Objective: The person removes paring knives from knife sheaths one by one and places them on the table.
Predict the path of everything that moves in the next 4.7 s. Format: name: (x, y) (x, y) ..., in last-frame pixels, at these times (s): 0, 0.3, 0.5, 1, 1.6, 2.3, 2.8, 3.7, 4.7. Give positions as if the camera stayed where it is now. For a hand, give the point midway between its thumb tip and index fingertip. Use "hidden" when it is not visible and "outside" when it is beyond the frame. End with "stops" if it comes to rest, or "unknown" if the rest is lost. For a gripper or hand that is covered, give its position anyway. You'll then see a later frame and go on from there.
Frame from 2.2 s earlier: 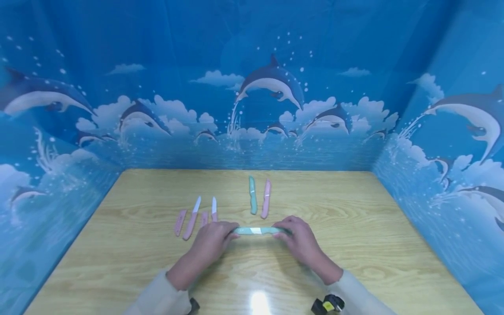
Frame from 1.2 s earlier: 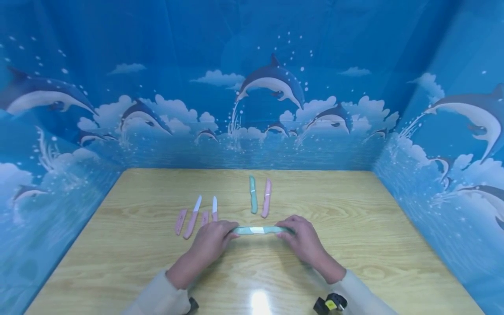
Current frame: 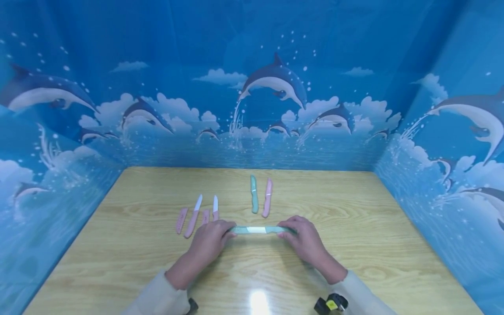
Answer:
green paring knife with white blade: (267, 229) (268, 229) (268, 229) (272, 229) (274, 227) (274, 229) (274, 228) (281, 219) (271, 221)
green knife sheath: (239, 230) (237, 229) (236, 229) (233, 229) (231, 226) stops
left hand: (235, 231) (234, 231) (233, 231) (230, 231) (227, 230) (226, 226) stops

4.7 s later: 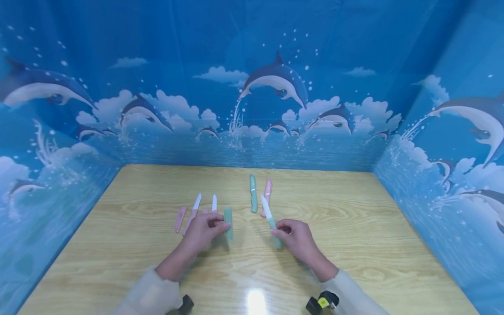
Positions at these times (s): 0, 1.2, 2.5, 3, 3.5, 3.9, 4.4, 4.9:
green paring knife with white blade: (271, 220) (237, 209) (233, 215) stops
left hand: (227, 224) (222, 202) (225, 211) (225, 210) (229, 211) (235, 206) (241, 198) (245, 195)
right hand: (272, 231) (235, 219) (229, 216) (229, 215) (236, 213) (245, 208) (254, 203) (255, 201)

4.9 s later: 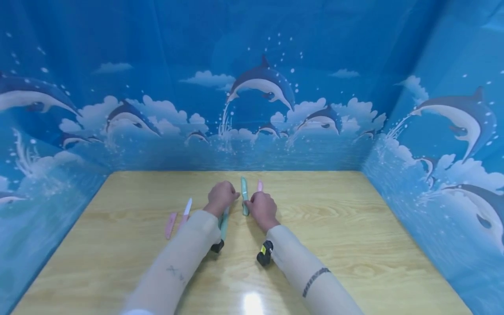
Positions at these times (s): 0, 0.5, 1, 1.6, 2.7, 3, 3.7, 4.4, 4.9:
green paring knife with white blade: (245, 197) (246, 197) (245, 196) (244, 196) (243, 207) (243, 215) (244, 234) (241, 240) (245, 237)
green knife sheath: (244, 185) (245, 185) (244, 185) (241, 185) (242, 189) (242, 194) (243, 212) (238, 218) (230, 227)
left hand: (236, 198) (240, 198) (241, 199) (241, 199) (241, 205) (242, 212) (242, 224) (239, 215) (226, 221)
right hand: (246, 204) (247, 206) (245, 208) (246, 208) (242, 222) (241, 233) (241, 255) (241, 261) (257, 247)

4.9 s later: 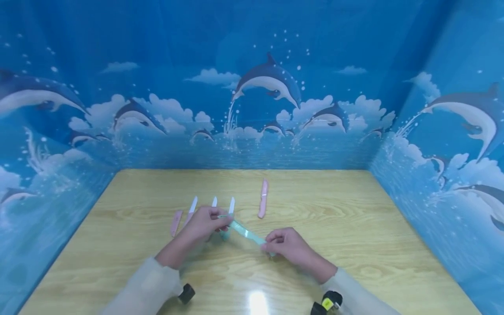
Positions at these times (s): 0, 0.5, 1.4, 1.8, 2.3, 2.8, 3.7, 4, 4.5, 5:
green knife sheath: (235, 226) (236, 232) (237, 233) stops
left hand: (231, 220) (229, 232) (236, 237) (237, 237) (237, 237) (236, 239) stops
right hand: (262, 246) (269, 223) (267, 226) (258, 230) (258, 231) (259, 234) (261, 235) stops

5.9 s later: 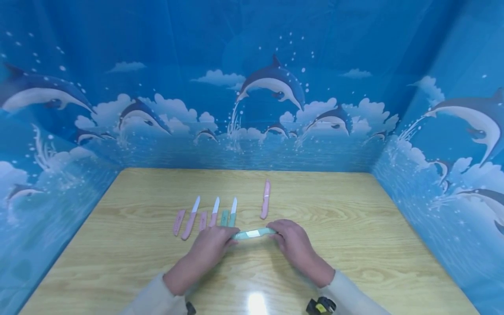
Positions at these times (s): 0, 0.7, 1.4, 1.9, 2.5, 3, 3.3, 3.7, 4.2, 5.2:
green paring knife with white blade: (260, 233) (262, 232) (264, 232) (265, 232) (267, 230) (267, 229) (266, 229) (268, 229) (269, 229) (272, 226)
left hand: (239, 239) (235, 238) (234, 239) (233, 239) (229, 237) (230, 237) (231, 238) (231, 233) stops

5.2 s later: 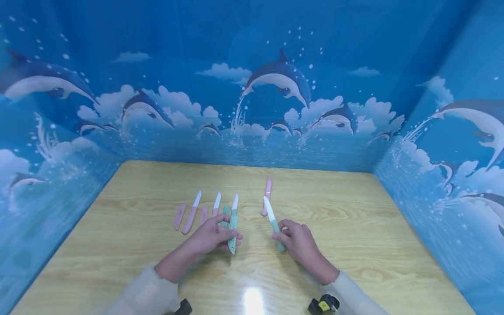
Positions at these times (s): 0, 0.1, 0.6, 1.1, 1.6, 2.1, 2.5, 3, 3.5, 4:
green paring knife with white blade: (274, 223) (273, 223) (275, 225) (274, 226) (270, 226) (267, 220) (263, 213) (252, 214) stops
green knife sheath: (233, 234) (233, 235) (233, 235) (234, 235) (238, 234) (236, 214) (238, 213) (243, 216) (244, 218) (243, 222)
left hand: (234, 227) (234, 228) (234, 228) (236, 228) (238, 226) (235, 210) (234, 209) (240, 210) (241, 213) (242, 216)
right hand: (273, 235) (273, 236) (271, 234) (270, 236) (267, 236) (265, 228) (260, 222) (250, 222) (249, 218) (249, 216)

